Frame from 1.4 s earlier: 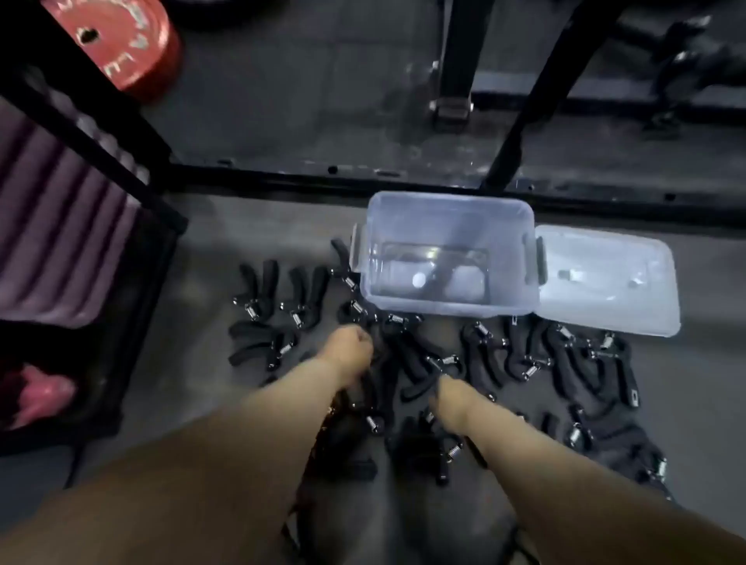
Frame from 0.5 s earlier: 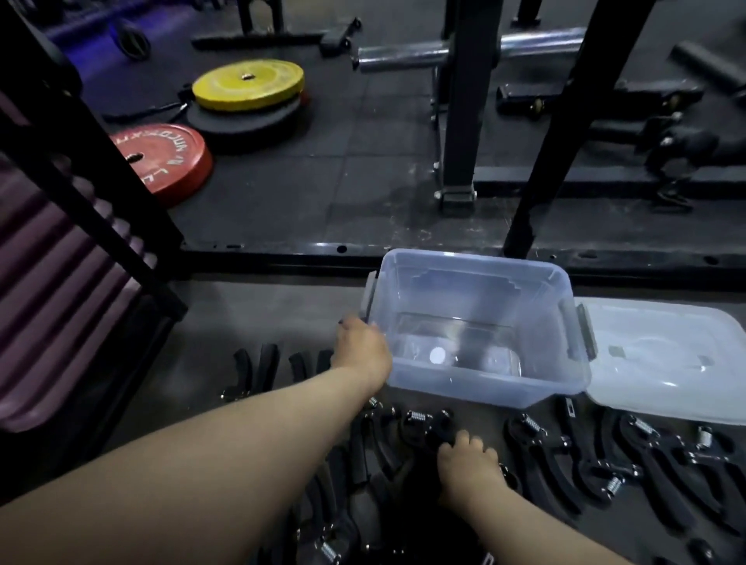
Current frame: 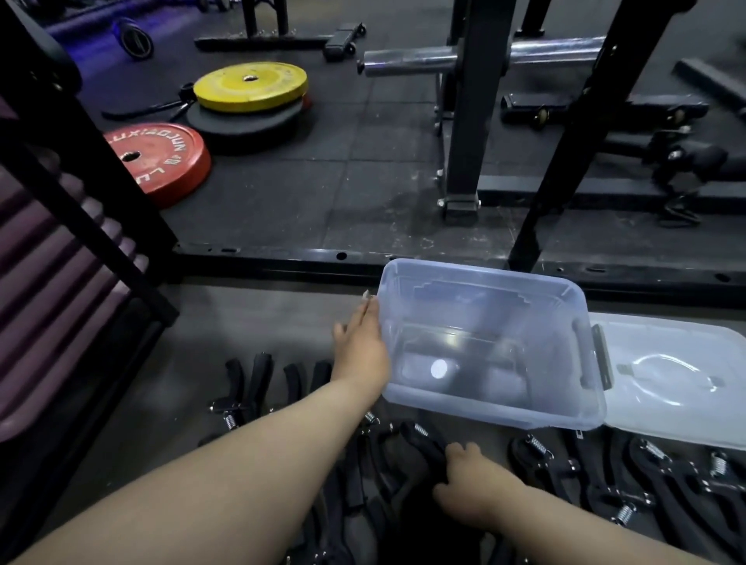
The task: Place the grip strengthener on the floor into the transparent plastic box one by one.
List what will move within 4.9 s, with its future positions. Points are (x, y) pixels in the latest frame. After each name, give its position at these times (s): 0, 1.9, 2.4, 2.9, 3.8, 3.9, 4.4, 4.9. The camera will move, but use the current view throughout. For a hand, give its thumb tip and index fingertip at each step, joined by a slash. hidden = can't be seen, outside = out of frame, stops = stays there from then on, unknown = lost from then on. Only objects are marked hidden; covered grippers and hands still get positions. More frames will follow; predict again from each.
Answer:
transparent plastic box: (487, 344) (491, 346) (490, 346) (489, 345) (488, 355) (486, 355) (492, 354) (509, 370)
black grip strengthener: (428, 452) (423, 359) (419, 359) (419, 360) (450, 394) stops
black grip strengthener: (540, 468) (540, 468) (540, 468) (540, 468) (540, 468) (540, 468) (541, 471) (540, 502)
left hand: (367, 331)/(375, 295) (383, 318)/(377, 291) (380, 319)/(376, 290) (378, 322)/(377, 290) (384, 332)/(378, 295) (382, 337)/(374, 298) (380, 336)/(372, 300) (392, 347)/(386, 304)
right hand: (440, 485)/(452, 462) (447, 384)/(451, 384) (428, 384)/(432, 381) (431, 387)/(430, 345) (512, 385)/(505, 382) (538, 401)/(520, 388) (529, 551)/(549, 494) (522, 557)/(559, 512)

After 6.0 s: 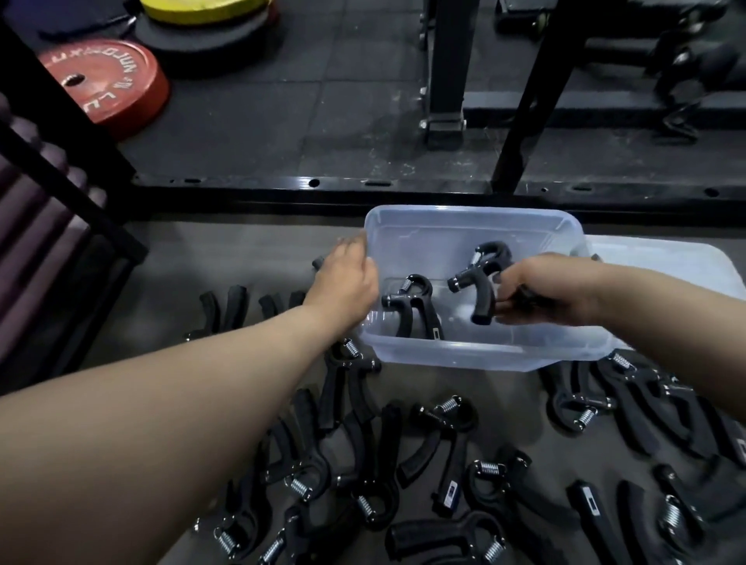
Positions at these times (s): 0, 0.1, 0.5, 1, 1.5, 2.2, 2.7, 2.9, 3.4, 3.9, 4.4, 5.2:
transparent plastic box: (480, 287) (477, 286) (479, 283) (480, 284) (480, 284) (475, 284) (472, 303) (475, 304) (472, 303) (474, 305) (475, 306) (480, 306)
black grip strengthener: (487, 280) (477, 296) (462, 297) (461, 307) (460, 305) (473, 323) stops
black grip strengthener: (575, 398) (575, 398) (575, 398) (575, 398) (575, 398) (575, 398) (575, 398) (575, 398) (571, 398) (576, 410) (567, 416) (540, 444)
left hand: (366, 259)/(364, 244) (364, 251)/(363, 247) (363, 253)/(364, 222) (364, 253)/(362, 221) (365, 256)/(362, 220) (366, 271)/(362, 222) (370, 287)/(363, 242) (367, 295)/(361, 242) (372, 286)/(362, 239) (371, 292)/(362, 240) stops
right hand: (502, 301)/(488, 297) (487, 313)/(478, 313) (468, 312)/(464, 310) (456, 351)/(484, 305) (449, 334)/(478, 333) (486, 327)/(483, 330) (568, 317)/(545, 317) (659, 340)/(645, 322) (548, 413)/(563, 375) (578, 455)/(569, 417) (588, 433)/(573, 390) (570, 471)/(553, 413)

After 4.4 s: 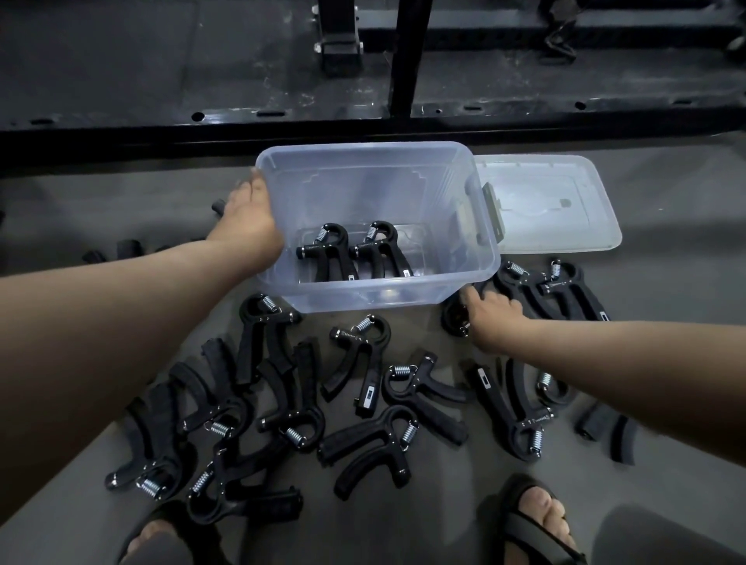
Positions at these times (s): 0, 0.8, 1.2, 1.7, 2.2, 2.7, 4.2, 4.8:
black grip strengthener: (462, 313) (440, 339) (411, 358) (364, 252) (320, 246) (323, 247) stops
right hand: (481, 325)/(470, 294) (467, 358)/(453, 314) (436, 373)/(421, 363) (379, 240)/(373, 243) (336, 252)/(335, 259) (332, 268)/(354, 235) (339, 253)/(354, 236) (338, 266)/(354, 240)

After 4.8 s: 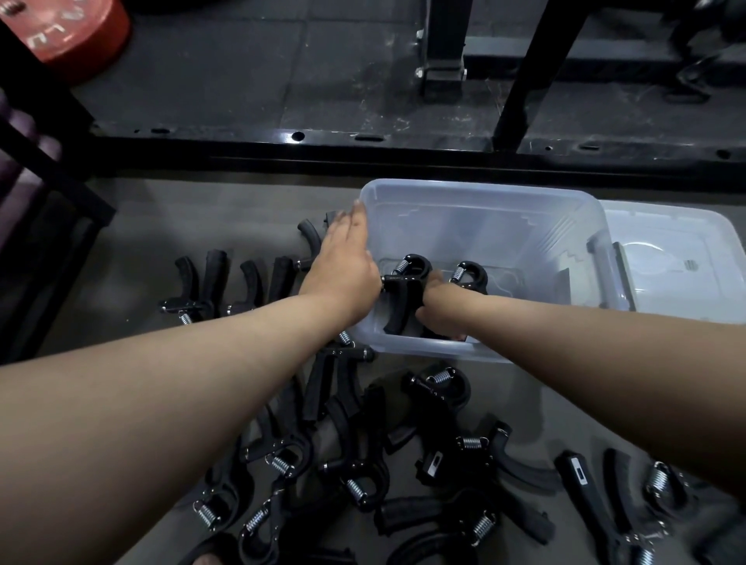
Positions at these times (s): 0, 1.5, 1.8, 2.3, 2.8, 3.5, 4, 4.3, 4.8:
transparent plastic box: (487, 270) (495, 284) stops
black grip strengthener: (408, 290) (417, 304) stops
black grip strengthener: (431, 414) (431, 441) (448, 469) (514, 333) (508, 297) (523, 283) (533, 300) (521, 318) (493, 317)
left hand: (361, 251)/(353, 197) (369, 284)/(354, 211) (367, 287)/(354, 213) (368, 285)/(354, 213) stops
right hand: (423, 307)/(441, 280) (439, 448)/(408, 374) (452, 440)/(431, 423) (514, 324)/(500, 303) (501, 290)/(506, 286) (525, 287)/(502, 271) (522, 287)/(520, 286) (497, 314)/(506, 300) (507, 332)/(513, 336)

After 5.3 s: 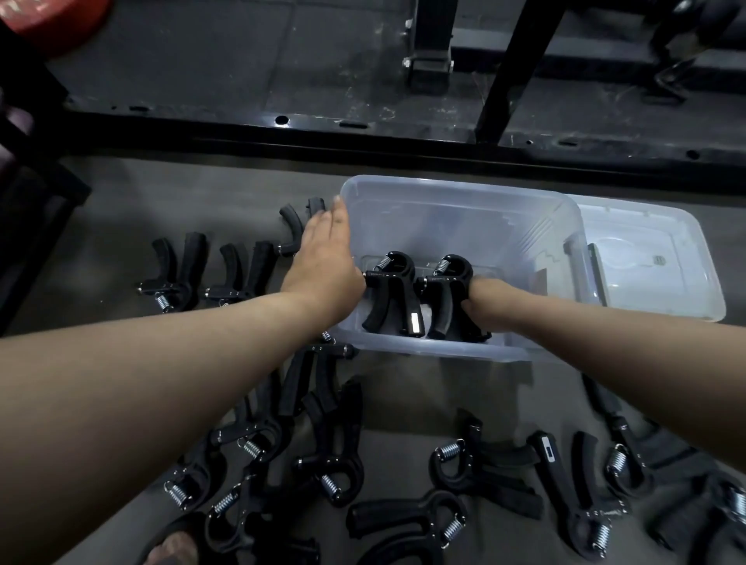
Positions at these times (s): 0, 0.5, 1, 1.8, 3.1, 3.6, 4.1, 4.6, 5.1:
transparent plastic box: (466, 268) (465, 267) (459, 267) (430, 268) (390, 253) stops
black grip strengthener: (452, 294) (447, 293) (443, 293) (379, 277) stops
black grip strengthener: (312, 370) (312, 370) (312, 370) (312, 370) (286, 370) (303, 381) (234, 455) (286, 256) (335, 272)
left hand: (340, 265)/(333, 195) (339, 265)/(333, 194) (340, 266)/(324, 195) (304, 262)/(292, 193) (316, 378)/(279, 360) (333, 391)/(284, 378) (259, 450)/(284, 446) (299, 245)/(310, 243) (325, 279)/(323, 268)
right hand: (469, 302)/(468, 304) (464, 304)/(461, 294) (474, 296)/(491, 283) (509, 280)/(497, 233) (491, 253)/(468, 211) (488, 252)/(467, 213) (484, 255)/(466, 216) (476, 259)/(467, 222) (470, 262)/(461, 228)

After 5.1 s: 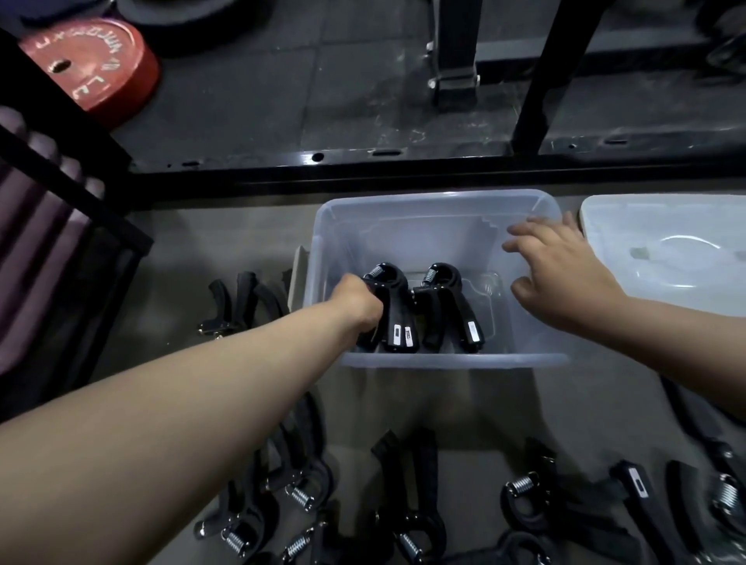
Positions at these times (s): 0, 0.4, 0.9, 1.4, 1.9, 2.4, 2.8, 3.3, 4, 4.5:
transparent plastic box: (439, 278) (438, 278) (438, 278) (415, 276) (384, 266) (382, 267) (390, 270) (411, 279) (403, 278) (404, 277)
black grip strengthener: (385, 303) (392, 300) (394, 300) (352, 285) stops
black grip strengthener: (298, 460) (298, 460) (298, 460) (298, 460) (298, 460) (294, 477) (314, 469) (399, 356) (425, 283) (422, 279)
left hand: (374, 310)/(370, 298) (374, 316)/(368, 286) (380, 298)/(375, 291) (320, 303)/(336, 282) (297, 340)/(302, 315) (287, 460)/(320, 421) (316, 436)/(335, 425) (410, 342)/(419, 332) (439, 289)/(448, 289) (431, 285)/(444, 284)
right hand: (525, 281)/(511, 247) (521, 281)/(510, 249) (524, 279)/(522, 246) (483, 269)/(487, 234) (451, 266)/(455, 236) (445, 269)/(455, 241) (487, 257)/(472, 238) (503, 277)/(500, 262) (500, 281)/(491, 260) (498, 285)/(490, 264)

